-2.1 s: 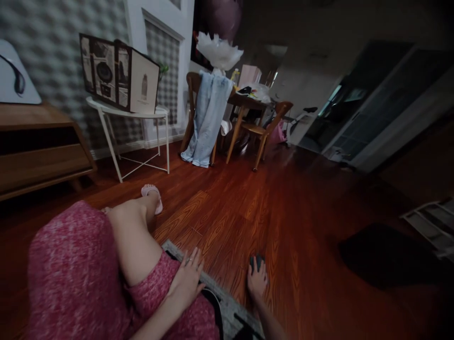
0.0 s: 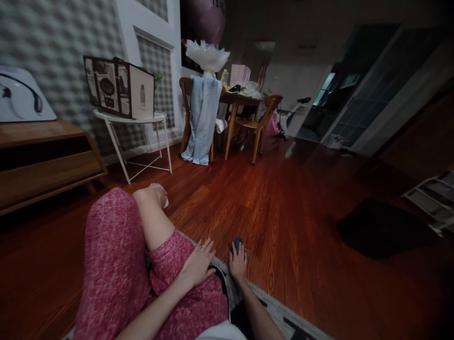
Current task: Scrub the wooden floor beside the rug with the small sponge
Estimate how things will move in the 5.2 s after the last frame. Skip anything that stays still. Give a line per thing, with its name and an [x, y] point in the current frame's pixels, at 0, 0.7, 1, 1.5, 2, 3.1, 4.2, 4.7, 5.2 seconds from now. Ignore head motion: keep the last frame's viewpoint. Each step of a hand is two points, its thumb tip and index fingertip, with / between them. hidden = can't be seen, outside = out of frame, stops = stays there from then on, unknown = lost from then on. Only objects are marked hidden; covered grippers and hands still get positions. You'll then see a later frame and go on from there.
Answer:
small dark teal sponge: [236, 246] [281, 278] [241, 250] [277, 259] [242, 251] [228, 245] [228, 243] [289, 271] [231, 245]
right hand: [232, 252]/[233, 242] [273, 280]/[279, 271] [236, 257]/[237, 246] [274, 264]/[275, 256] [238, 260]/[239, 249] [226, 254]/[225, 244] [225, 250]/[226, 240] [283, 272]/[286, 265] [226, 252]/[227, 242]

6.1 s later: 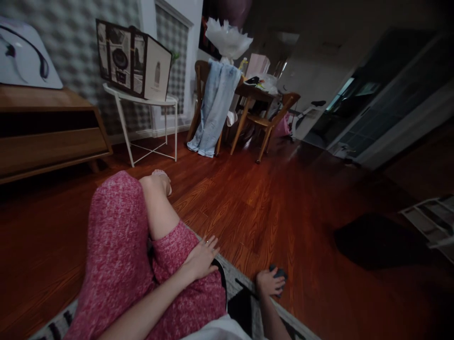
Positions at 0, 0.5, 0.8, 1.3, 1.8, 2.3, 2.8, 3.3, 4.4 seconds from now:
small dark teal sponge: [278, 275] [221, 237] [260, 256] [263, 253] [236, 245] [293, 289] [224, 237] [301, 288] [236, 236]
left hand: [220, 270]/[221, 249] [220, 270]/[221, 249] [220, 270]/[221, 249] [220, 270]/[220, 249] [219, 270]/[220, 249] [219, 270]/[221, 250] [219, 269]/[220, 249] [217, 269]/[219, 249] [227, 272]/[231, 255]
right hand: [268, 272]/[279, 266] [216, 246]/[215, 236] [258, 264]/[257, 255] [252, 252]/[258, 244] [234, 255]/[231, 246] [279, 280]/[285, 273] [218, 246]/[217, 236] [291, 288]/[295, 281] [268, 254]/[270, 247]

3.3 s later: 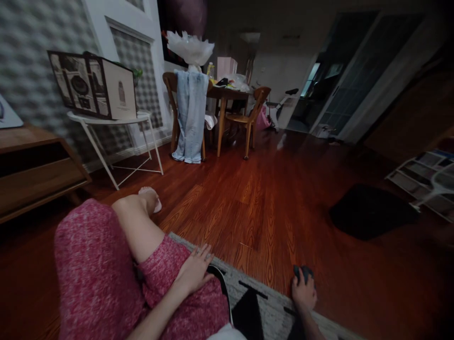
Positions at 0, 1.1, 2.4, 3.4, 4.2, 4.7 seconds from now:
small dark teal sponge: [304, 275] [232, 238] [242, 217] [201, 202] [262, 214] [201, 191]
left hand: [215, 277]/[215, 255] [227, 276]/[230, 258] [247, 227]/[242, 217] [207, 208]/[200, 203] [259, 223]/[261, 218] [205, 195]/[199, 193]
right hand: [296, 277]/[299, 269] [268, 248]/[270, 241] [279, 260]/[282, 249] stops

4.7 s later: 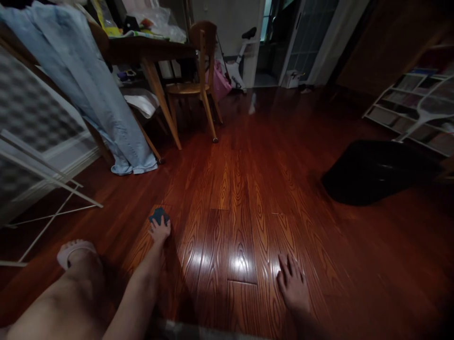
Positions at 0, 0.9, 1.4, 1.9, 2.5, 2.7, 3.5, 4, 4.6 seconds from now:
small dark teal sponge: [159, 217] [244, 249] [156, 255] [239, 287] [172, 262] [176, 265] [156, 261] [169, 248] [226, 281]
left hand: [167, 220]/[160, 217] [241, 263]/[246, 250] [164, 262]/[159, 251] [243, 316]/[244, 286] [180, 270]/[179, 256] [187, 273]/[181, 260] [164, 269]/[163, 256] [181, 253]/[174, 244] [224, 296]/[232, 281]

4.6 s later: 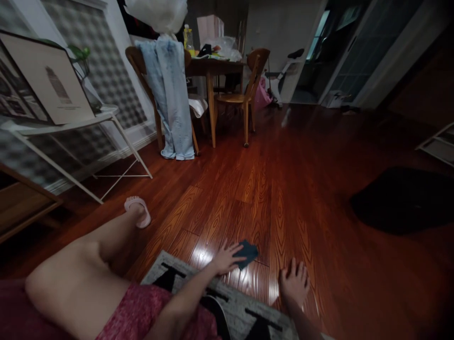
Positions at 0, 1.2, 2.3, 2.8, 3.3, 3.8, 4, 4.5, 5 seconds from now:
small dark teal sponge: [245, 254] [229, 235] [229, 235] [166, 228] [234, 238] [169, 232] [201, 226] [256, 264] [254, 263]
left hand: [239, 268]/[247, 260] [229, 248]/[232, 237] [228, 248]/[231, 237] [177, 232]/[169, 228] [234, 256]/[237, 243] [180, 236]/[172, 231] [209, 238]/[204, 228] [257, 291]/[259, 270] [237, 280]/[238, 259]
right hand: [286, 271]/[295, 260] [286, 270]/[294, 259] [286, 270]/[295, 259] [286, 270]/[295, 259] [286, 270]/[295, 259] [286, 269]/[295, 259] [286, 270]/[295, 259] [287, 270]/[295, 259] [263, 270]/[264, 255]

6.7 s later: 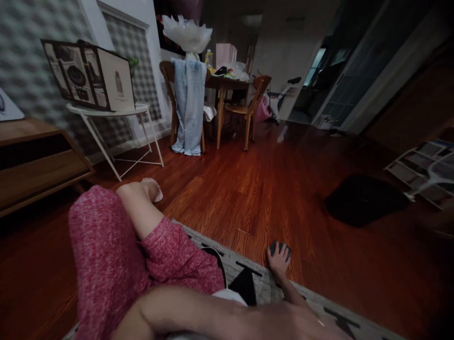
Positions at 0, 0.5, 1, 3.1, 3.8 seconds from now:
small dark teal sponge: [279, 251] [279, 251] [278, 251] hidden [231, 233]
right hand: [270, 249]/[278, 244] [269, 250]/[277, 245] [268, 250]/[276, 245] [251, 250]/[252, 240] [228, 241]/[226, 232]

